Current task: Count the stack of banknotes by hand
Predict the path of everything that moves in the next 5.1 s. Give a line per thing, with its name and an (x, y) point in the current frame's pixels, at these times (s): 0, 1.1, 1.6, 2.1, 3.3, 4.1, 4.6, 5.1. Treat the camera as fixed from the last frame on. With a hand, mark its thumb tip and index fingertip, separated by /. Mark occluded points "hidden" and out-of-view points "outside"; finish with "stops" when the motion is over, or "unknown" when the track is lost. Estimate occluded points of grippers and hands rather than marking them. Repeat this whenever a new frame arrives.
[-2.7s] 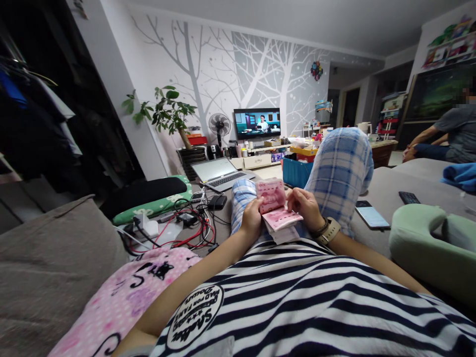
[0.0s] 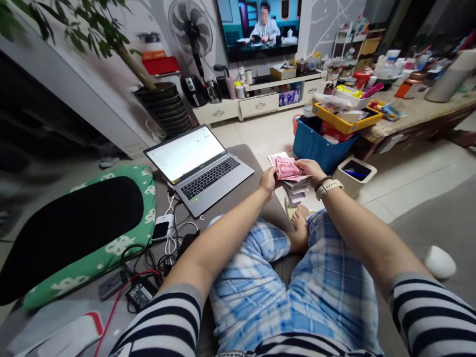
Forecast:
stack of pink banknotes: (289, 174) (275, 172) (285, 173) stops
left hand: (279, 169)/(280, 170) (264, 163)/(269, 171) (276, 165)/(277, 176) (278, 166)/(276, 176) (272, 167)/(274, 170) stops
right hand: (291, 163)/(296, 166) (276, 162)/(280, 165) (286, 167)/(291, 171) stops

